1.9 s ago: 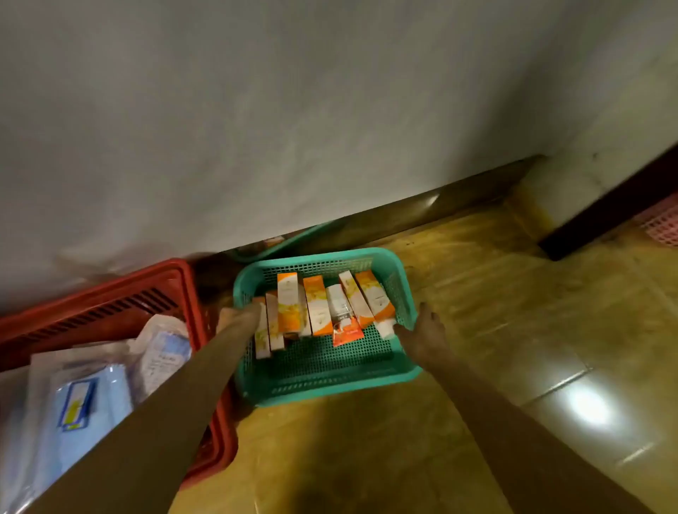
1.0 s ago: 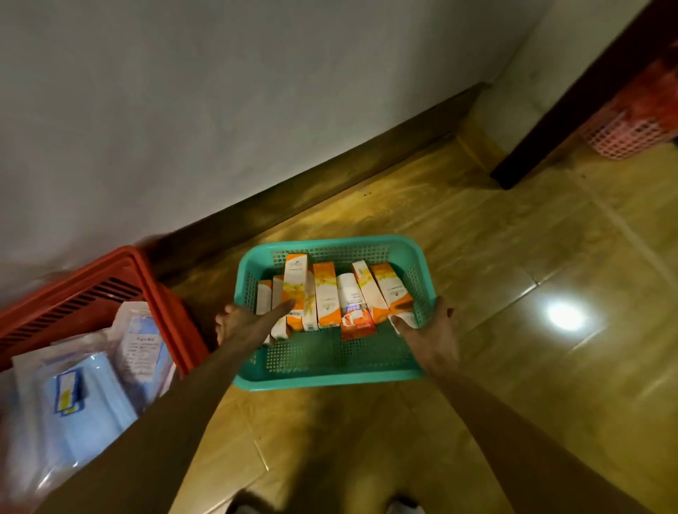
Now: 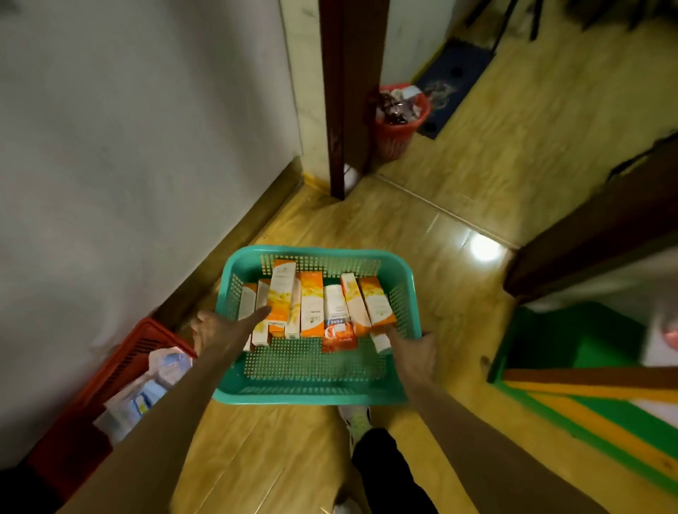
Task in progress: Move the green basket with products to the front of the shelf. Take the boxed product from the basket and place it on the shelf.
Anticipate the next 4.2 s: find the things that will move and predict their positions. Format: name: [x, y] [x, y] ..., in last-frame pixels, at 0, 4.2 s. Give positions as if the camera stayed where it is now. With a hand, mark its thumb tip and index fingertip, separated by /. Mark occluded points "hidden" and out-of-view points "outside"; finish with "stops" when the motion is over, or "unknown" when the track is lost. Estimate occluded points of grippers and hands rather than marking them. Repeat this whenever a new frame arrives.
green plastic basket: [316, 332] outside
left hand: [269, 308]/[211, 315] outside
right hand: [384, 327]/[413, 337] outside

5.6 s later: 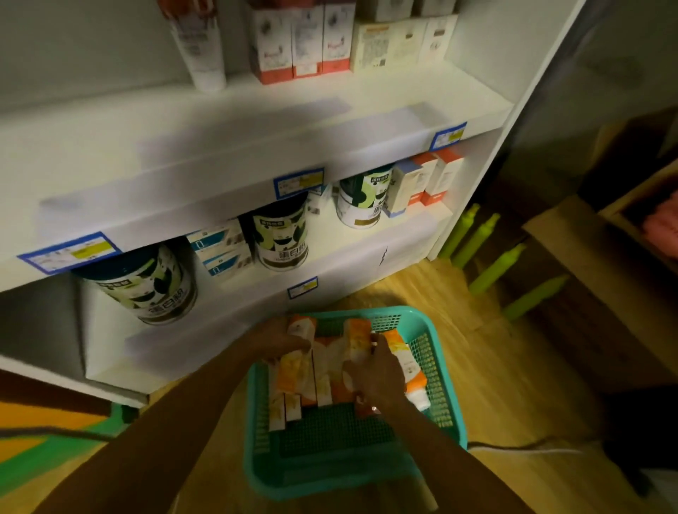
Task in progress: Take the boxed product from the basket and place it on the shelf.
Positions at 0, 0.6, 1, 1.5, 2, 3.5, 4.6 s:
orange and white product box: [297, 356] [234, 295] [63, 108] hidden outside outside outside
orange and white product box: [358, 350] [361, 310] [305, 158] hidden hidden hidden outside
left hand: [309, 348]/[296, 330] [247, 297]/[238, 252] unknown
right hand: [346, 353]/[364, 341] [335, 314]/[377, 285] [291, 150]/[341, 70] unknown

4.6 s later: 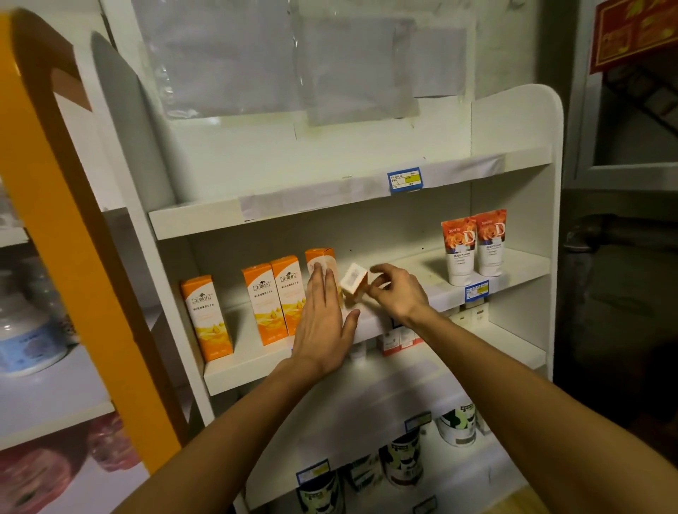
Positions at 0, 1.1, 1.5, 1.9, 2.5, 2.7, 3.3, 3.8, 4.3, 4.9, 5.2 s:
orange and white product box: [356, 282] [346, 311] stops
orange and white product box: outside outside outside outside outside outside outside outside [364, 508] [321, 298] [367, 280]
orange and white product box: outside outside outside outside outside outside outside outside [457, 489] [401, 312] [411, 280]
left hand: [357, 305]/[326, 265] [374, 413]/[359, 369] outside outside outside outside outside outside [363, 495]/[360, 462] [318, 272]/[309, 248] [370, 258]/[366, 235]
right hand: [364, 285]/[372, 267] [449, 444]/[451, 410] outside outside outside outside outside outside [453, 492]/[464, 482] [397, 313]/[405, 288] [408, 273]/[421, 254]

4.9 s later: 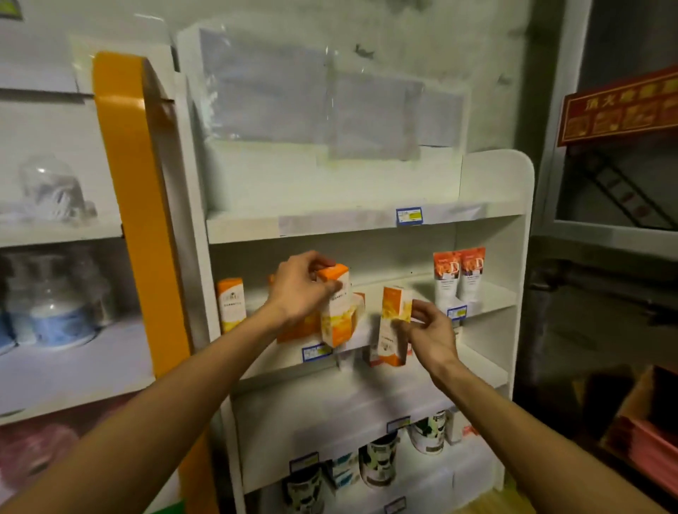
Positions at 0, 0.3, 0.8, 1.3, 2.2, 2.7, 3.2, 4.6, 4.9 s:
orange and white product box: [336, 306] [377, 290] [380, 283] [381, 258] stops
orange and white product box: [394, 325] [406, 296] [390, 281] [417, 289] stops
orange and white product box: outside outside outside outside outside outside outside [369, 297] [366, 289]
orange and white product box: outside outside outside outside outside outside outside [397, 295] [389, 290]
left hand: [340, 284]/[333, 264] [378, 277]/[375, 258] [375, 270]/[375, 254] [420, 324]/[419, 294] outside outside outside [371, 300]/[359, 278] [366, 294]/[355, 274]
right hand: [397, 324]/[404, 305] [406, 293]/[417, 278] [386, 286]/[393, 268] [444, 376]/[441, 355] outside outside outside [389, 315]/[400, 291] [382, 307]/[391, 287]

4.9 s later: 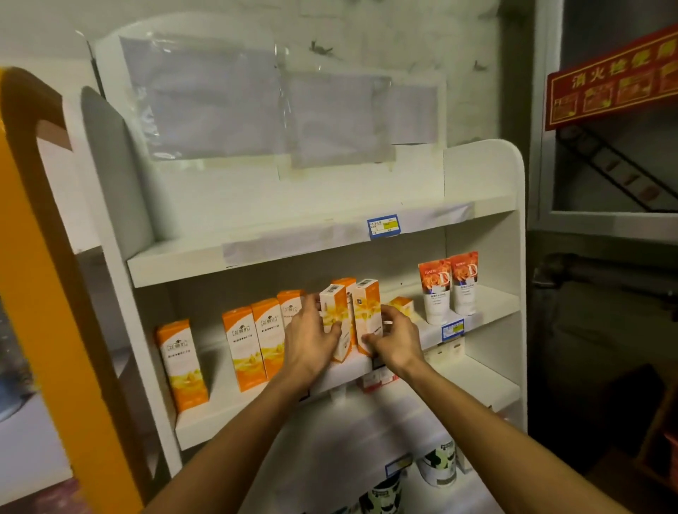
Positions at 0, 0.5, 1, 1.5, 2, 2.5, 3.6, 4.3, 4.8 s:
orange and white product box: [368, 316] [359, 311] [364, 310] [355, 311] [354, 307] [358, 308] [362, 308] [356, 316] [357, 321]
left hand: [341, 323]/[327, 300] [341, 317]/[316, 280] [371, 336]/[350, 293] [349, 358]/[329, 312] [353, 358]/[328, 310] [350, 367]/[326, 315] [350, 375]/[330, 323] [342, 370]/[330, 324] [362, 406]/[354, 353]
right hand: [363, 335]/[373, 309] [359, 338]/[376, 307] [392, 351]/[404, 317] [364, 330]/[364, 309] [355, 331]/[354, 309] [363, 334]/[368, 309] [365, 307]/[381, 295] [359, 310]/[364, 297] [395, 368]/[389, 348]

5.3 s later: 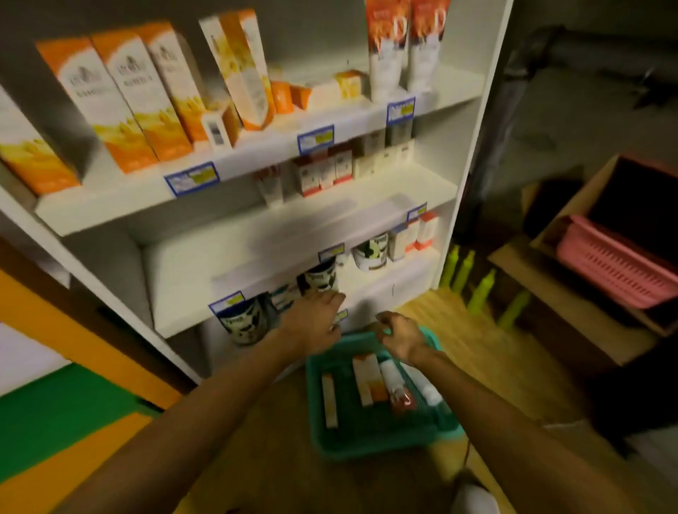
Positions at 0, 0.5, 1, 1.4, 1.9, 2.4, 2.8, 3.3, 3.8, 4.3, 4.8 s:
orange and white product box: [329, 400] [329, 400] [332, 401] [344, 365] [299, 255] [50, 87] [84, 110] [97, 91] [113, 111] [113, 111] hidden
orange and white product box: [362, 380] [362, 380] [359, 373] [368, 353] [351, 232] [179, 128] [154, 104] [149, 103] [149, 100] [149, 100] hidden
left hand: [340, 326]/[342, 296] [343, 384]/[338, 379] [342, 384]/[329, 370] [342, 353]/[340, 351] [313, 252]/[310, 225] [58, 89]/outside [71, 112]/[1, 57] [99, 110]/[27, 50] [188, 204]/[156, 143] [332, 359]/[336, 336] [366, 383]/[361, 380]
right hand: [379, 335]/[378, 321] [367, 382]/[374, 378] [360, 387]/[366, 387] [360, 371]/[370, 367] [340, 269]/[358, 248] [175, 174]/[194, 133] [159, 136]/[172, 101] [154, 128]/[164, 109] [267, 225]/[266, 204] [394, 372]/[399, 356] [398, 385]/[404, 380]

